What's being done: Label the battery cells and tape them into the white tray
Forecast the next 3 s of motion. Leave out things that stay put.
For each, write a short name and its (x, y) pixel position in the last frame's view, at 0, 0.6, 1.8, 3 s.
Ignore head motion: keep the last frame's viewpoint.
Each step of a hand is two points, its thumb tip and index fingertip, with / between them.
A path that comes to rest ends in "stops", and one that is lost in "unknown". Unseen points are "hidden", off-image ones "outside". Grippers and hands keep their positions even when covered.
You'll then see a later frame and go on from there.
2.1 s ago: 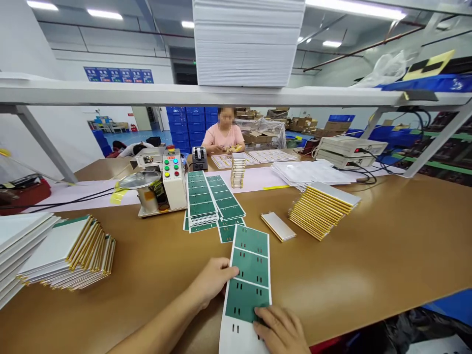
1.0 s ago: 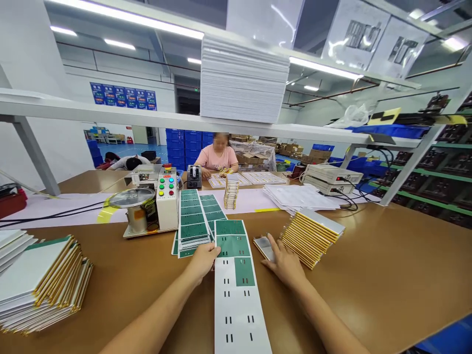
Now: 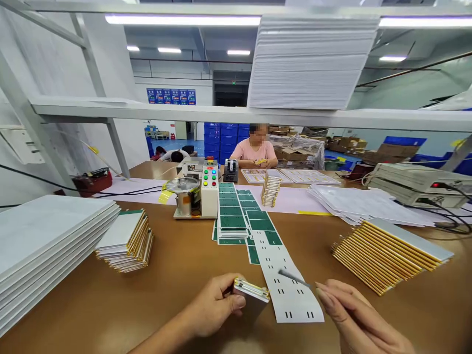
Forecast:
green insulating label: (314, 268) (251, 299) (244, 300) (245, 304)
silver battery cell pack: (251, 293) (238, 300) (234, 306) (243, 311)
left hand: (248, 300)/(249, 298) (243, 310)/(243, 308) (245, 311)/(248, 301) (243, 307)/(244, 299)

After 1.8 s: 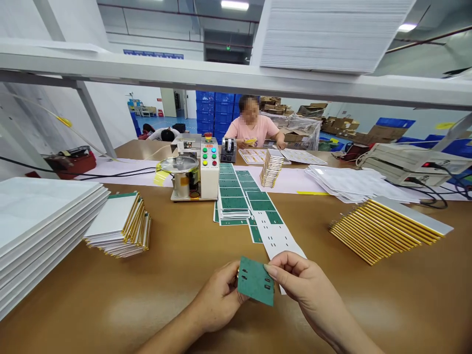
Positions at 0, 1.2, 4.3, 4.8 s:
silver battery cell pack: (243, 285) (252, 289) hidden (107, 278)
right hand: (266, 263)/(270, 273) (270, 276)/(266, 258) (173, 190)/(170, 195) (165, 170)/(163, 175)

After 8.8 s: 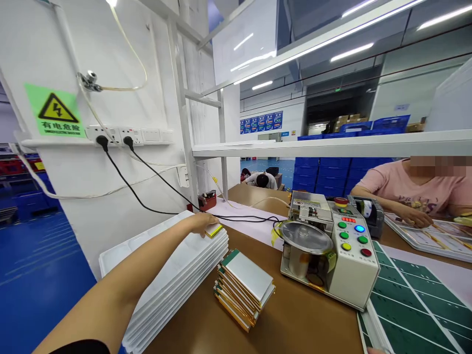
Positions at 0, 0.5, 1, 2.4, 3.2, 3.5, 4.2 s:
silver battery cell pack: (248, 274) (248, 274) (248, 274) hidden outside outside outside
piece of yellow tape: hidden hidden hidden (383, 310) outside outside outside
left hand: (205, 237)/(220, 223) (212, 236)/(215, 228) (234, 282)/(252, 244) unknown

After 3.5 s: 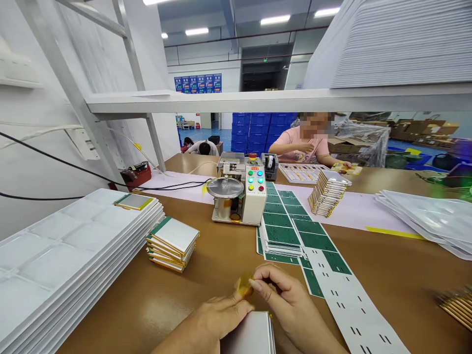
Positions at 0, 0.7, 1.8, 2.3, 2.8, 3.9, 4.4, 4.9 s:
silver battery cell pack: (249, 334) (226, 299) (222, 293) (222, 295) (215, 280) (165, 284) (120, 213) (112, 215)
piece of yellow tape: (243, 288) (236, 295) (235, 285) (234, 287) (226, 270) (179, 281) (128, 216) (124, 218)
left hand: outside/(259, 315) (218, 309)/(226, 281) (217, 303)/(223, 280) (218, 304)/(224, 278) (209, 289)/(214, 258) (168, 290)/(168, 245) (107, 224)/(132, 204) (108, 234)/(132, 214)
right hand: (255, 277)/(256, 289) (251, 286)/(256, 301) (248, 277)/(253, 293) (246, 277)/(252, 293) (244, 296)/(253, 269) (247, 237)/(221, 232) unknown

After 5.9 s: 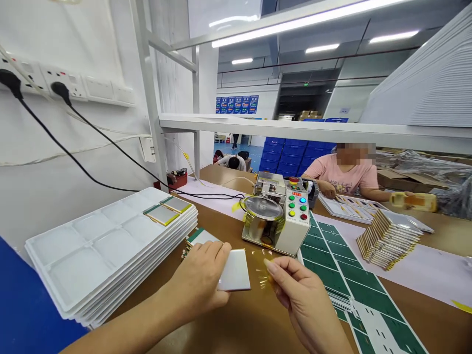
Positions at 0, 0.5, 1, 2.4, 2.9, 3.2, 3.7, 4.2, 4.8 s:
silver battery cell pack: (229, 270) (237, 277) (238, 279) (199, 259) (147, 226) (143, 227) stops
silver battery cell pack: (204, 239) (204, 239) (204, 239) (204, 239) (204, 239) (204, 239) (204, 239) (211, 242) (218, 278)
piece of yellow tape: (263, 269) (257, 276) (256, 275) (212, 263) (155, 232) stops
piece of yellow tape: hidden hidden hidden hidden hidden hidden hidden (251, 218) (250, 275)
left hand: (220, 280)/(230, 253) (225, 287)/(235, 260) (229, 286)/(238, 264) (191, 261)/(205, 232) (133, 239)/(161, 220) (120, 244)/(155, 224) (192, 278)/(220, 233) (204, 256)/(213, 235) (208, 289)/(220, 262)
right hand: (268, 260)/(269, 273) (265, 267)/(264, 277) (253, 274)/(258, 273) (286, 258)/(262, 251) unknown

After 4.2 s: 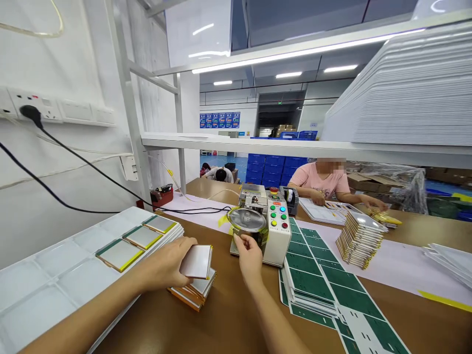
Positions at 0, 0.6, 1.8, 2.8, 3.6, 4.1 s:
silver battery cell pack: (193, 262) (197, 301) (210, 296) (216, 333) (91, 278) (85, 280)
piece of yellow tape: (236, 231) (234, 293) (234, 287) (234, 334) (102, 285) (101, 287)
left hand: (188, 277)/(197, 253) (192, 315)/(205, 283) (199, 306)/(209, 274) (205, 339)/(214, 294) (61, 295)/(110, 261) (185, 309)/(212, 259)
right hand: (236, 236)/(238, 237) (238, 289)/(244, 305) (239, 308)/(254, 282) (260, 275)/(231, 262) unknown

